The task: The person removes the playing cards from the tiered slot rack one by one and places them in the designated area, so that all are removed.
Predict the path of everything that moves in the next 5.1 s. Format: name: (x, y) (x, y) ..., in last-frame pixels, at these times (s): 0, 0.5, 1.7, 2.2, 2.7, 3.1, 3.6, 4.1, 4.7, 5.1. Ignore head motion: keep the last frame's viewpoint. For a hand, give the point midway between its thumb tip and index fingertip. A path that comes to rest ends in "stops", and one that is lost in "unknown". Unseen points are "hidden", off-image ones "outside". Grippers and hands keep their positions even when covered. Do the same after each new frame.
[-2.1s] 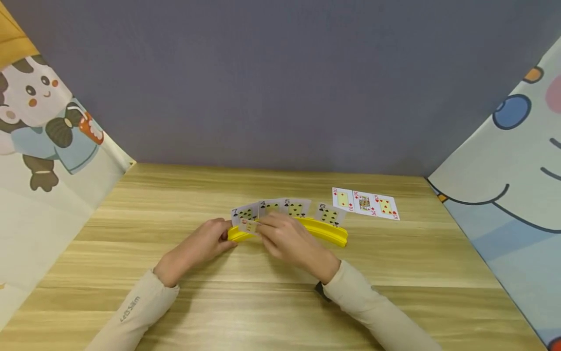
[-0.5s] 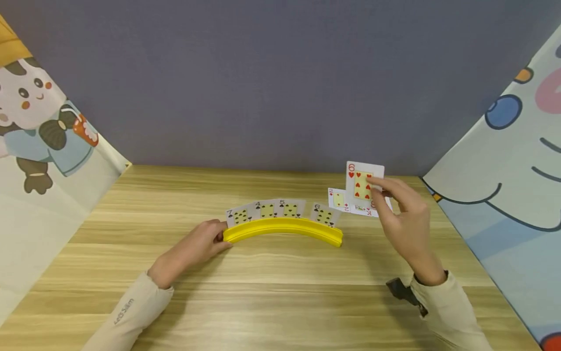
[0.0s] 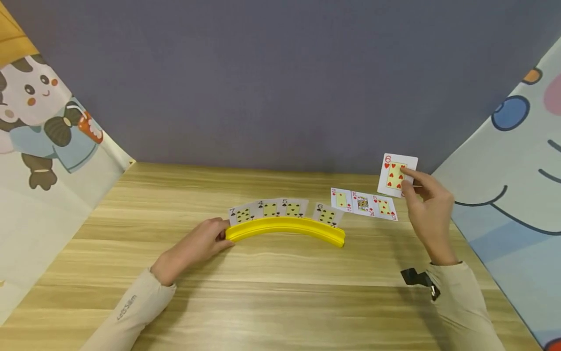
six of hearts card: (397, 175) (407, 193) (409, 210) (407, 211) (406, 210) (405, 210) (404, 210) (406, 211) stops
right hand: (410, 176) (420, 193) (418, 213) (412, 214) (412, 214) (412, 212) (404, 197) (385, 194) (348, 214) (333, 221)

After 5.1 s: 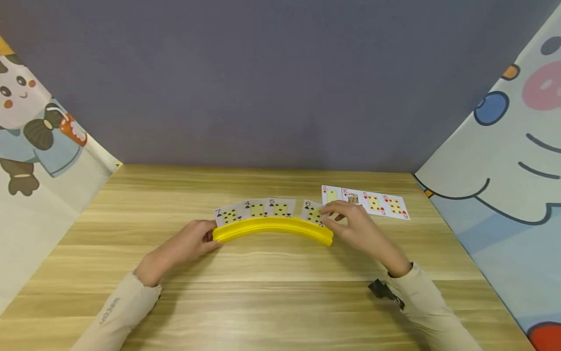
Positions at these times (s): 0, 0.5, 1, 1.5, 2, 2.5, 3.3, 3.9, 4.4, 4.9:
six of spades card: (314, 214) (318, 212) (327, 209) (341, 207) (347, 210) (340, 221) (336, 223) (336, 223) (337, 224) (334, 229)
right hand: (323, 218) (327, 215) (337, 208) (350, 203) (357, 207) (349, 221) (344, 224) (344, 224) (344, 224) (331, 213)

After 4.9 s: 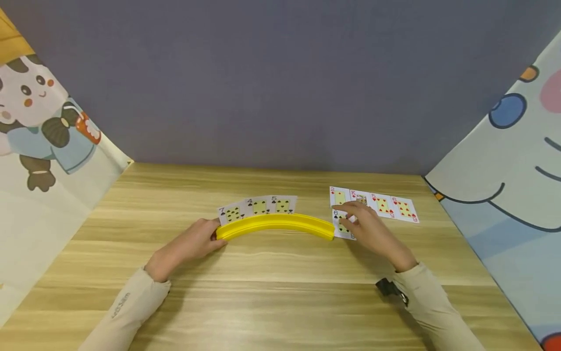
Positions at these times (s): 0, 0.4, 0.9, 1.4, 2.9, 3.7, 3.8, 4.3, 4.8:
five of spades card: (283, 206) (283, 206) (283, 206) (283, 206) (302, 205) (340, 212) (344, 210) (361, 209) (371, 212)
right hand: (339, 215) (318, 202) (294, 193) (293, 200) (309, 197) (349, 205) (354, 204) (371, 205) (381, 209)

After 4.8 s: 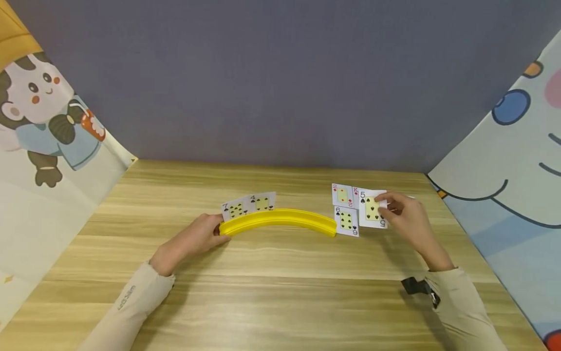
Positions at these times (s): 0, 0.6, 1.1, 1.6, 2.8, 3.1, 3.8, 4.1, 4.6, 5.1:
five of spades card: (373, 209) (377, 213) (374, 224) stops
right hand: (383, 206) (387, 211) (381, 221) (376, 224) (375, 225) (370, 215) (306, 197) (281, 193) (270, 201) (275, 198)

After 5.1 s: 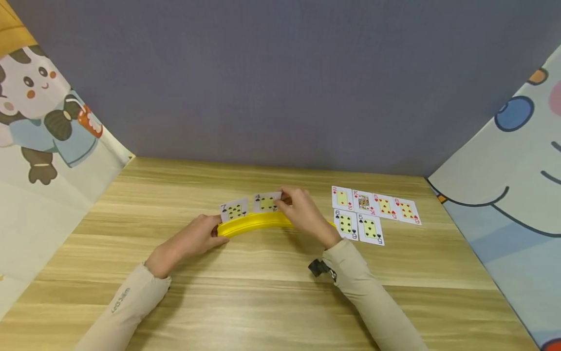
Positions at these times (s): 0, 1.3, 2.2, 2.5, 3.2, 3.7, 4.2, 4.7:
four of spades card: (267, 203) (274, 191) (298, 195) (311, 198) (352, 198) (379, 195) (391, 206) (398, 223)
right hand: (275, 200) (282, 189) (308, 195) (322, 197) (364, 200) (392, 196) (402, 204) (408, 221)

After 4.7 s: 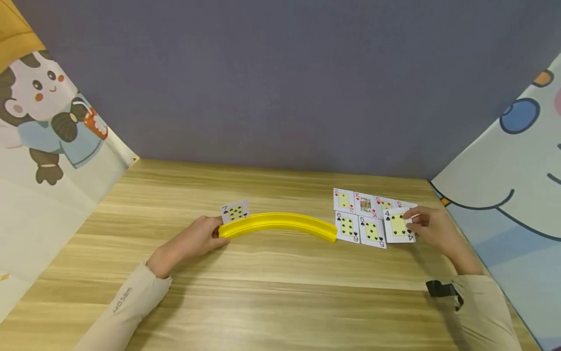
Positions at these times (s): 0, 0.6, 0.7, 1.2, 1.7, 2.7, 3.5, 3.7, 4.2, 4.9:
four of spades card: (399, 225) (398, 237) stops
yellow curved card rack: (278, 220) (278, 220) (278, 220) (278, 220) (277, 221) (277, 221) (278, 221) (278, 221) (273, 220) (294, 222)
right hand: (410, 223) (408, 235) (409, 236) (407, 236) (407, 236) (405, 227) (342, 209) (317, 209) (270, 206) (242, 216)

